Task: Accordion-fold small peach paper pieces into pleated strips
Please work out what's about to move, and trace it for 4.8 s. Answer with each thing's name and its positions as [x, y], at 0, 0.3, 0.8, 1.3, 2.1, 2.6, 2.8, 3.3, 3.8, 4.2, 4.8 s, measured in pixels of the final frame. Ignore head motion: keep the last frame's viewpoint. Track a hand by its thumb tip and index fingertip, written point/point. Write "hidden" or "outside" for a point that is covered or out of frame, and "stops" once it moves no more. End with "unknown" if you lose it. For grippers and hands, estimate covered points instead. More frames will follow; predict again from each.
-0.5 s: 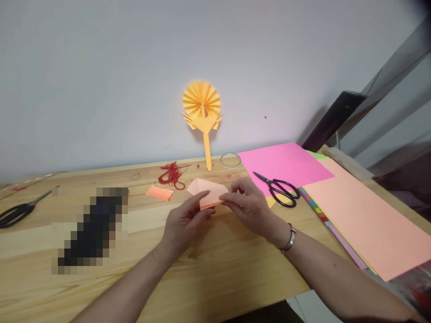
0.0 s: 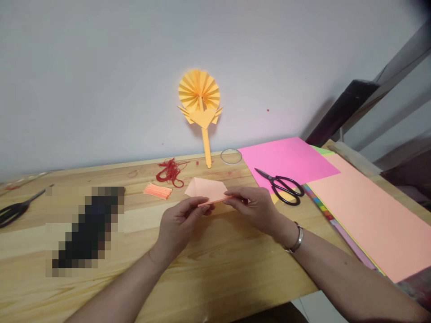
small peach paper strip with pleated end: [207, 190] [207, 189] [207, 191] [212, 190] [214, 193] [213, 195] stops
left hand: [207, 206]/[206, 201] [206, 203]/[204, 201] [207, 205]/[205, 203] [204, 210]/[203, 203] [211, 217]/[214, 219] [210, 218]/[211, 222] [211, 220]/[212, 224] [212, 222]/[216, 223] [213, 224]/[215, 225] stops
right hand: [227, 200]/[225, 195] [226, 201]/[224, 194] [227, 200]/[225, 195] [231, 201]/[227, 202] [231, 209]/[230, 216] [230, 212]/[226, 216] [231, 214]/[228, 220] stops

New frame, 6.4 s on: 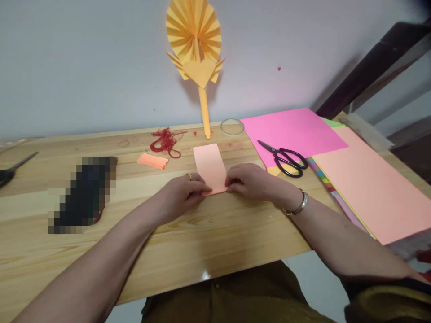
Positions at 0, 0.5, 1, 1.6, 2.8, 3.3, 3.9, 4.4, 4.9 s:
right hand: [230, 187]/[228, 188] [230, 186]/[229, 188] [230, 186]/[228, 188] [223, 179]/[224, 169] [233, 171]/[230, 167] [227, 185]/[219, 191] stops

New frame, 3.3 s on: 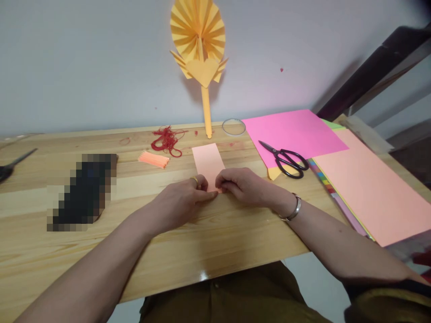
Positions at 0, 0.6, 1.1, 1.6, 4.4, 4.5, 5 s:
left hand: [207, 200]/[219, 199] [211, 189]/[215, 191] [211, 190]/[217, 193] [210, 191]/[217, 194] [204, 191]/[215, 192] [203, 191]/[213, 193] [204, 190]/[209, 193]
right hand: [228, 184]/[220, 191] [228, 183]/[219, 189] [228, 183]/[218, 189] [228, 183]/[219, 188] [224, 163]/[223, 164] [227, 175]/[225, 181] [218, 186]/[225, 186]

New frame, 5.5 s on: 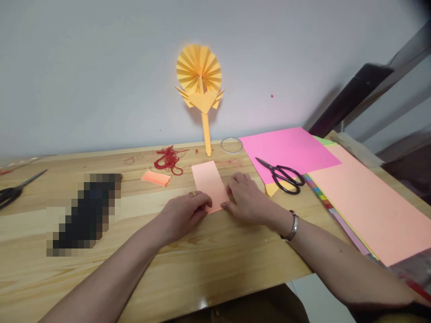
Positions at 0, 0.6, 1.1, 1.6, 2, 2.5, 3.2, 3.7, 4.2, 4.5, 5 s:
small peach paper strip with pleated end: [209, 185] [211, 186] [204, 182] [205, 161] [212, 180] [214, 181] stops
left hand: [203, 208]/[207, 209] [207, 208]/[208, 211] [210, 206]/[204, 210] [205, 192]/[203, 187] [214, 206]/[215, 201] [209, 201]/[212, 203] [206, 201]/[210, 202] [208, 205]/[212, 207] [208, 207]/[211, 211] [208, 206]/[211, 209] [210, 207]/[212, 208]
right hand: [224, 203]/[229, 195] [238, 187]/[236, 193] [227, 176]/[235, 202] [235, 175]/[233, 177] [221, 202]/[223, 207] [219, 208]/[225, 205] [233, 195]/[229, 200] [234, 198]/[234, 203] [234, 200]/[235, 205] [232, 198]/[235, 203] [231, 198]/[234, 202]

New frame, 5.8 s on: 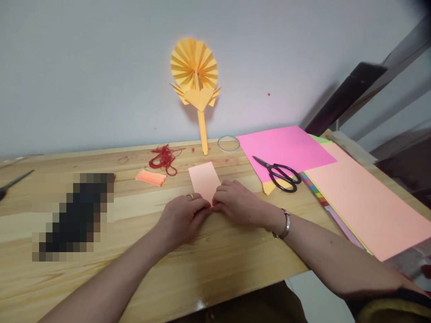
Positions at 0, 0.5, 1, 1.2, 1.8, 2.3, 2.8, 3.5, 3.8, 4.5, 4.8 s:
left hand: [208, 208]/[209, 212] [207, 208]/[209, 215] [205, 207]/[208, 212] [204, 207]/[209, 212] [204, 207]/[208, 211] [203, 208]/[208, 211] [204, 208]/[208, 213] [203, 207]/[211, 208] [201, 216]/[218, 211] [202, 219]/[218, 211] [205, 213]/[216, 215]
right hand: [215, 205]/[216, 209] [223, 202]/[222, 207] [230, 198]/[226, 203] [229, 199]/[226, 204] [231, 200]/[227, 206] [231, 200]/[227, 205] [231, 200]/[226, 205] [231, 199]/[226, 205] [229, 200]/[226, 206] [223, 202]/[223, 196] [223, 202]/[225, 194]

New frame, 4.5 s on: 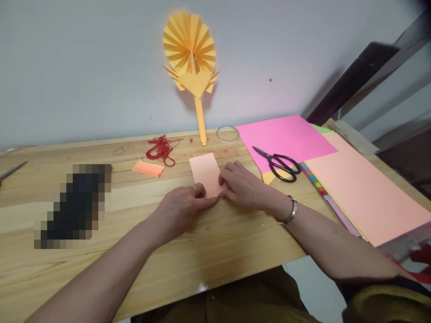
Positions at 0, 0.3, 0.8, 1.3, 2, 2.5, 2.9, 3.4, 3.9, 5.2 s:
small peach paper strip with pleated end: [206, 175] [207, 176] [207, 176] [207, 175] [209, 176] [208, 177] [209, 178] [201, 170] [190, 170] [207, 174]
right hand: [222, 192]/[222, 186] [222, 192]/[223, 185] [226, 185]/[216, 187] [230, 194]/[225, 200] [243, 191]/[235, 198] [243, 191]/[236, 198] [233, 179]/[230, 183] [212, 192]/[219, 204] [225, 182]/[220, 183] [226, 189]/[226, 194]

